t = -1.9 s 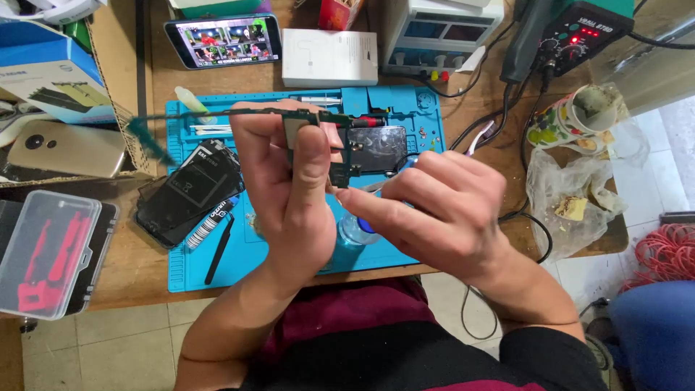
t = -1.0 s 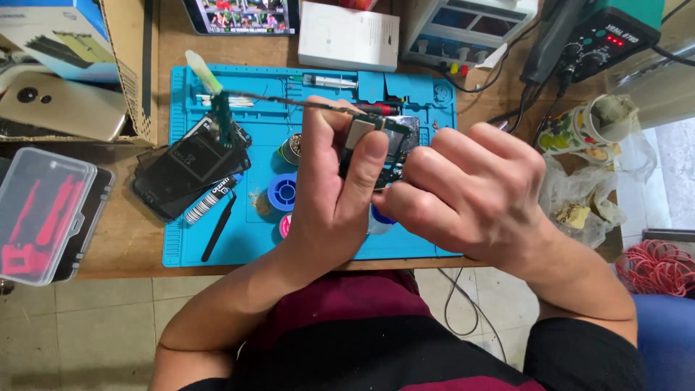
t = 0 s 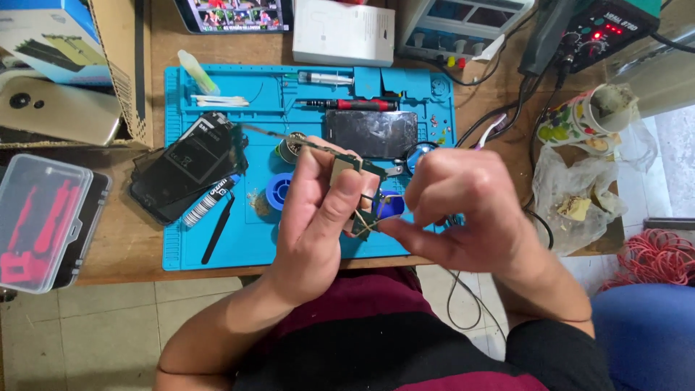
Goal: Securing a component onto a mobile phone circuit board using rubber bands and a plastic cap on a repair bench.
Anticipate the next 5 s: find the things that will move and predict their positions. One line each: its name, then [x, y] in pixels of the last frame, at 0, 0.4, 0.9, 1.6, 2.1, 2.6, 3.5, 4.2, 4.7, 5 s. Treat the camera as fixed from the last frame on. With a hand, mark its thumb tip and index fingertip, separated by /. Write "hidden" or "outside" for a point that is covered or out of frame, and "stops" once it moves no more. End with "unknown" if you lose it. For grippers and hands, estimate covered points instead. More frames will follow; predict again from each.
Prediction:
green phone circuit board: [358, 187] [322, 177] [318, 189] [355, 188] [364, 201] [316, 219] [330, 180] [334, 195] [307, 176] [325, 186]
tan rubber band: [364, 217] [340, 214] [326, 199] [367, 204] [408, 240] [346, 214] [339, 200] [355, 217] [322, 208] [334, 219]
left hand: [351, 176]/[353, 176] [306, 163]/[308, 166] [290, 182]/[286, 167] [322, 177]/[327, 165] [337, 191]/[334, 179] [287, 207]/[302, 199] [321, 173]/[319, 167] [333, 187]/[332, 183] [290, 164]/[304, 161] [311, 176]/[319, 166]
right hand: [377, 225]/[419, 233] [374, 275]/[407, 283] [369, 226]/[379, 213] [410, 233]/[422, 238] [486, 292]/[445, 290] [387, 247]/[373, 248] [346, 251]/[355, 250] [352, 254]/[367, 245] [350, 256]/[351, 242] [349, 269]/[340, 254]

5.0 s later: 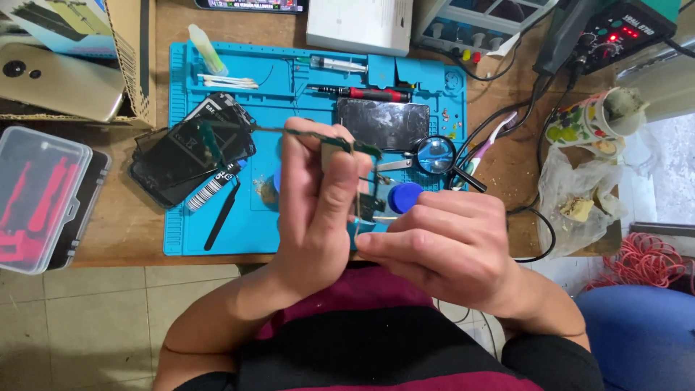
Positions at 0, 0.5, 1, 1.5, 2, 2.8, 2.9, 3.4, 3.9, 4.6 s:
green phone circuit board: [353, 172] [377, 238] [397, 249] [386, 236] [388, 236] [394, 256] [391, 259] [393, 256] stops
tan rubber band: [357, 206] [395, 231] [399, 267] [418, 253] [396, 256] [408, 266] [411, 264] [420, 258] [431, 276] [431, 263]
left hand: [342, 161]/[345, 150] [383, 238]/[376, 230] [400, 253]/[389, 244] [391, 238]/[374, 237] [391, 240]/[378, 228] [398, 253]/[396, 234] [395, 256]/[390, 235] [402, 258]/[397, 241] [404, 260]/[389, 245] [405, 260]/[386, 247]
right hand: [373, 258]/[361, 243] [418, 235]/[400, 221] [430, 225]/[430, 185] [447, 232]/[427, 235] [424, 256]/[430, 229] [425, 265]/[423, 254] [428, 257]/[427, 250] [445, 234]/[440, 232] [461, 283]/[448, 269] [464, 230]/[449, 232]

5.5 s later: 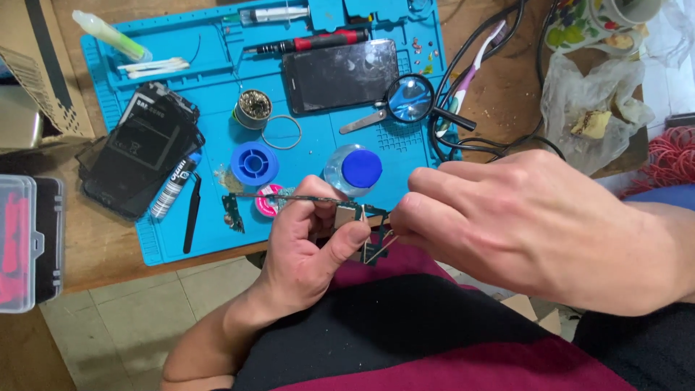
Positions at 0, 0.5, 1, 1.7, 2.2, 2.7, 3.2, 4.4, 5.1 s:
green phone circuit board: [356, 222] [350, 220] [366, 229] [346, 212] [350, 210] [347, 204] [344, 202] [380, 215] [389, 214]
tan rubber band: [378, 245] [378, 257] [379, 251] [356, 208] [353, 196] [355, 193] [351, 194] [389, 210] [398, 201]
clear bottle with blue cap: [354, 171] [354, 171] [354, 171] [354, 171] [354, 171] [354, 171] [354, 171] [385, 159] [371, 157]
left hand: [362, 227]/[338, 221] [357, 226]/[337, 213] [385, 235]/[371, 226] [350, 215]/[337, 197] [362, 213]/[341, 207] [361, 207]/[340, 201] [358, 204]/[333, 203] [374, 207]/[357, 162] [368, 195]/[372, 200]
right hand: [419, 227]/[432, 223] [405, 286]/[442, 250] [383, 229]/[411, 210] [367, 172]/[359, 151] [344, 151]/[352, 141] [352, 153]/[359, 146] [337, 146]/[346, 145] [381, 199]/[406, 127] [348, 197]/[381, 134]

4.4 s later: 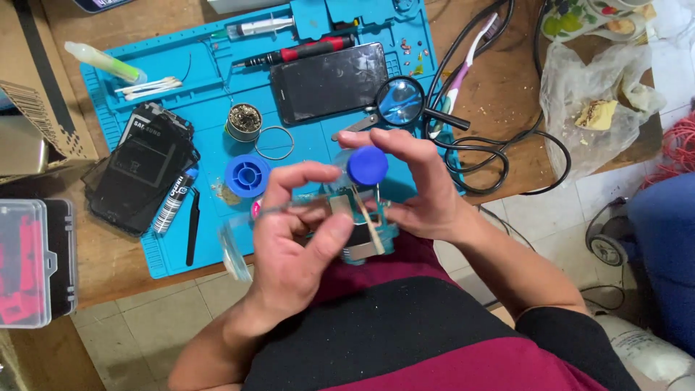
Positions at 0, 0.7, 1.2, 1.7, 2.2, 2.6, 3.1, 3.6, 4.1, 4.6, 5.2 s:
green phone circuit board: [358, 226] [370, 224] [354, 210] [356, 209] [350, 202] [359, 209] [358, 205] [359, 207] [353, 195] [344, 209] [336, 208]
tan rubber band: [367, 220] [378, 210] [361, 201] [362, 197] [357, 192] [363, 200] [364, 193] [363, 196] [356, 185] [346, 196] [340, 197]
clear bottle with blue cap: [361, 171] [351, 167] [357, 165] [354, 159] [360, 160] [370, 160] [362, 158] [358, 158] [356, 149] [340, 159] [335, 164]
left hand: [350, 220]/[334, 174] [348, 205]/[349, 212] [341, 208]/[337, 208] [333, 215]/[331, 202] [343, 204]/[319, 162] [354, 196]/[348, 164] [358, 199]/[334, 165] [355, 208]/[332, 171] [341, 187]/[326, 163] [340, 205]/[313, 176] [325, 194]/[311, 177]
right hand: [362, 209]/[378, 138] [331, 207]/[360, 144] [370, 235]/[391, 161] [361, 256]/[401, 186] [354, 250]/[396, 186] [379, 255]/[397, 183] [392, 242]/[402, 183] [390, 245]/[396, 180] [379, 241]/[395, 167] [365, 241]/[379, 177] [346, 252]/[371, 178]

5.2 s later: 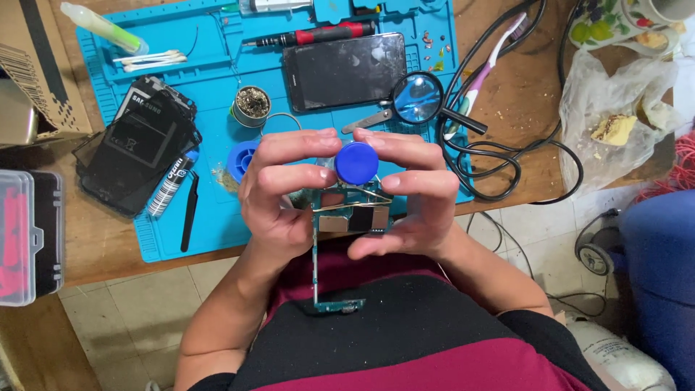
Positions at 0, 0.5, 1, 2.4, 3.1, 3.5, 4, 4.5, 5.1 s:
green phone circuit board: [351, 213] [340, 211] [324, 207] [342, 177] [342, 175] [342, 175] [342, 175] [358, 185] [365, 220]
tan rubber band: [356, 202] [345, 201] [328, 205] [344, 171] [344, 170] [344, 170] [344, 170] [358, 176] [355, 208]
clear bottle with blue cap: [354, 166] [341, 165] [325, 177] [360, 148] [359, 147] [359, 147] [359, 147] [371, 135] [352, 141]
tan rubber band: [281, 125] [281, 125] [281, 125] [284, 153] [391, 267] [406, 259] [441, 152] [425, 148] [424, 174]
left hand: [340, 196]/[326, 177] [312, 175]/[312, 172] [297, 184]/[299, 174] [279, 158]/[278, 164] [353, 264]/[353, 253] [343, 251]/[331, 230] [290, 154]/[317, 168] [342, 197]/[337, 196] [359, 190]/[351, 179]
right hand: [355, 258]/[392, 185] [353, 234]/[385, 183] [333, 219]/[364, 168] [357, 186]/[397, 122] [429, 275]/[430, 270] [476, 268]/[467, 297] [384, 201]/[424, 144] [371, 199]/[397, 147] [390, 199]/[392, 197]

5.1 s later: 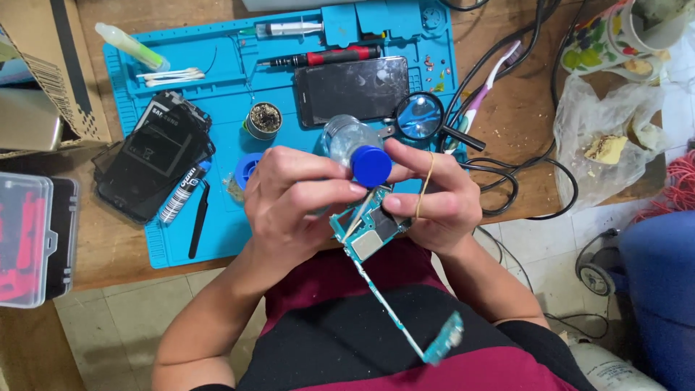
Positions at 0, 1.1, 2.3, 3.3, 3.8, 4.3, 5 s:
green phone circuit board: [369, 226] [357, 255] [373, 253] [365, 263] [334, 234] [354, 245] [388, 140]
tan rubber band: [359, 214] [354, 231] [370, 241] [362, 250] [334, 222] [345, 230] [353, 131]
clear bottle with blue cap: [357, 152] [366, 160] [371, 181] [367, 187] [356, 169] [353, 174] [348, 175]
tan rubber band: [425, 185] [419, 225] [437, 218] [409, 218] [399, 217] [408, 199] [435, 145]
left hand: [363, 198]/[357, 186] [368, 190]/[355, 181] [364, 211]/[357, 202] [359, 202]/[357, 208] [362, 203]/[327, 177] [349, 204]/[333, 191] [378, 184]/[360, 145]
right hand: [393, 207]/[394, 205] [383, 241]/[386, 246] [410, 228]/[404, 213] [384, 240]/[389, 240] [362, 227]/[367, 234] [390, 223]/[391, 220] [401, 173]/[439, 154]

